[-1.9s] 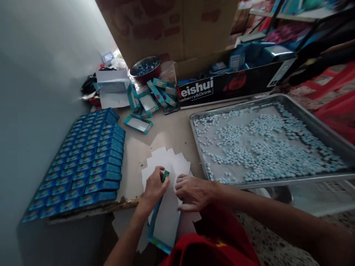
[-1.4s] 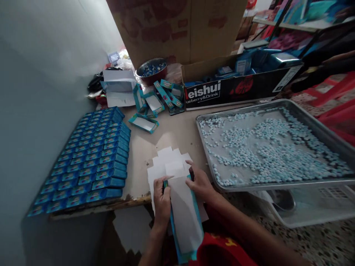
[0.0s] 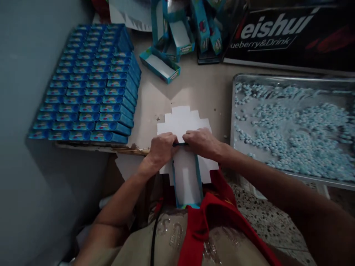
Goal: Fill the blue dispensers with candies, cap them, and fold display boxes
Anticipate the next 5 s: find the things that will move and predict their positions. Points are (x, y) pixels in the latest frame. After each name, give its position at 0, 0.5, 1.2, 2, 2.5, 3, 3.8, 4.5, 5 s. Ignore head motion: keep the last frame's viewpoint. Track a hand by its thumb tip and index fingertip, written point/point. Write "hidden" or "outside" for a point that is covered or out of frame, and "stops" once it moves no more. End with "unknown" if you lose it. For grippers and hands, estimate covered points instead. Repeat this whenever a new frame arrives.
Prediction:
teal display box: (187, 176) (184, 150) (176, 23) stops
teal display box: (183, 124) (183, 124) (185, 148) (191, 152) (189, 154) (184, 163) (184, 154) (173, 138) (174, 134)
left hand: (176, 146)/(176, 146) (162, 130)/(161, 125) (167, 118)/(166, 118) (174, 113)/(167, 113) (167, 119)/(170, 128) unknown
right hand: (186, 144)/(186, 144) (200, 127)/(198, 128) (196, 124)/(199, 108) (191, 123)/(186, 127) (190, 131)/(187, 116) (177, 131)/(178, 127) (174, 124)/(178, 127) (204, 133)/(207, 138) (195, 146)/(191, 140)

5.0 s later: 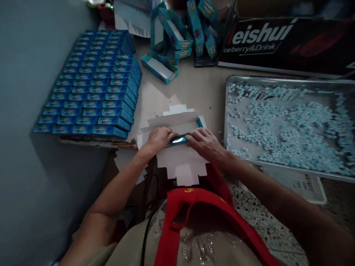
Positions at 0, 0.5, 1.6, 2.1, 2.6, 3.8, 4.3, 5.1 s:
teal display box: (172, 128) (173, 131) (182, 124) (181, 123) (177, 132) (188, 152) (192, 158) (190, 159)
left hand: (176, 134)/(173, 137) (178, 145)/(171, 143) (173, 136)/(171, 139) (176, 140)/(173, 139) (175, 150)/(173, 150) (177, 133)/(178, 124) (183, 137)/(182, 132) (185, 141)/(176, 129)
right hand: (192, 140)/(188, 135) (185, 142)/(189, 141) (185, 131)/(181, 134) (182, 136)/(179, 135) (190, 141)/(185, 146) (200, 138)/(199, 131) (202, 137)/(197, 135) (198, 139)/(198, 126)

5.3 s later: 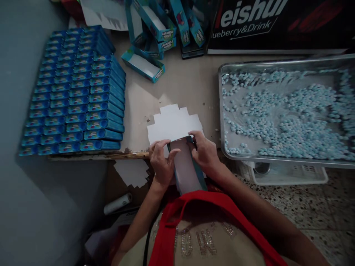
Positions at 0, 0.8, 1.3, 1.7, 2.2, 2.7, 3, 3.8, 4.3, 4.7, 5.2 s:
teal display box: (186, 166) (189, 168) (189, 168) (189, 167) (178, 134) (166, 140) (166, 140) outside (159, 5) stops
teal display box: (172, 122) (172, 122) (172, 122) (172, 122) (172, 122) (172, 122) (172, 122) (179, 150) (179, 149) (181, 157) (183, 159)
left hand: (177, 149)/(170, 142) (179, 144)/(177, 137) (177, 142)/(177, 138) (175, 142)/(177, 142) (177, 140)/(176, 135) (169, 153)/(170, 150) (169, 152)/(168, 151) (168, 121)/(164, 111) (154, 124)/(151, 113) (156, 134)/(156, 127) (156, 136)/(153, 135)
right hand: (193, 145)/(188, 135) (185, 143)/(183, 140) (185, 141)/(183, 139) (187, 139)/(187, 140) (190, 126)/(188, 121) (177, 150)/(178, 149) (182, 144)/(179, 148) (166, 20)/outside (190, 124)/(188, 118) (188, 132)/(185, 123) (190, 133)/(189, 125)

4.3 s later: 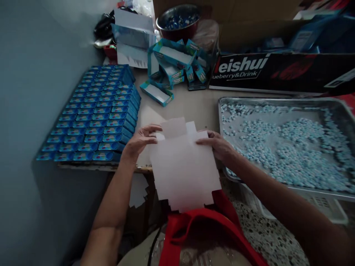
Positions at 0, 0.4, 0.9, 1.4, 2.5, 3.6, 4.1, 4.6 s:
teal display box: (183, 166) (184, 175) (186, 178) (183, 183) (192, 180) (192, 181) (187, 172) (177, 153)
left hand: (163, 141)/(161, 131) (164, 150)/(164, 144) (163, 152)/(160, 151) (167, 156)/(169, 148) (171, 150)/(171, 146) (173, 154)/(175, 151) (177, 142)/(177, 137) (179, 174)/(179, 176)
right hand: (195, 144)/(193, 138) (193, 150)/(190, 143) (194, 151)/(193, 144) (195, 157)/(188, 154) (199, 153)/(189, 149) (184, 148)/(186, 149) (185, 143)/(188, 141) (204, 150)/(206, 153)

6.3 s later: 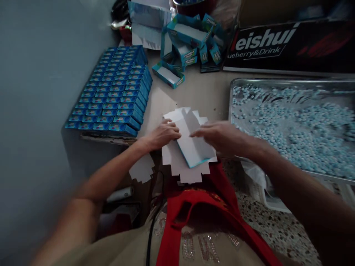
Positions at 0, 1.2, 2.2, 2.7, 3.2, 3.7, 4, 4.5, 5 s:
teal display box: (190, 138) (186, 134) (188, 164) (191, 167) (189, 169) (192, 172) (189, 171) (190, 34) (174, 33)
flat white box blank: (186, 171) (186, 171) (186, 171) (186, 171) (186, 171) (186, 171) (186, 171) (188, 145) (153, 165)
left hand: (175, 138)/(175, 143) (177, 145)/(175, 143) (174, 137)/(176, 130) (179, 132)/(181, 132) (178, 132)/(178, 132) (179, 135)/(182, 131) (178, 134)/(180, 133) (163, 155)/(154, 155) (137, 187)/(136, 182)
right hand: (200, 136)/(187, 137) (184, 140)/(185, 140) (197, 135)/(194, 128) (200, 141)/(192, 132) (196, 133)/(194, 126) (190, 135)/(190, 136) (182, 135)/(185, 135) (224, 36)/(215, 46) (199, 155)/(200, 149)

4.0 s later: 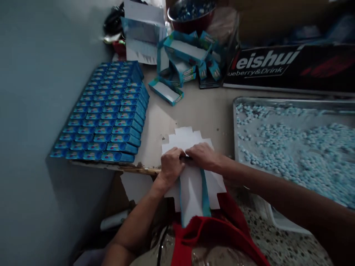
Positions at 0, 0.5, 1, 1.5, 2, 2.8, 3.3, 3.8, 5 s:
teal display box: (193, 189) (190, 46) (172, 45) (172, 45) (172, 45) (172, 45) (172, 45) (172, 45) (187, 127)
flat white box blank: (186, 140) (193, 169) (156, 189) (141, 191) (131, 191) (131, 191) (131, 191) hidden hidden
teal display box: (166, 91) (166, 91) (166, 91) (166, 91) (166, 91) (166, 91) (166, 91) (166, 91) (156, 131)
left hand: (182, 157)/(184, 157) (167, 185)/(156, 183) (138, 228)/(136, 219) unknown
right hand: (186, 158)/(189, 157) (237, 61)/(224, 68) (208, 186)/(208, 179) (187, 186)/(189, 180) (191, 181)/(191, 178) (177, 172)/(177, 175) (226, 166)/(217, 168) (221, 108)/(217, 118) (199, 122)/(196, 122)

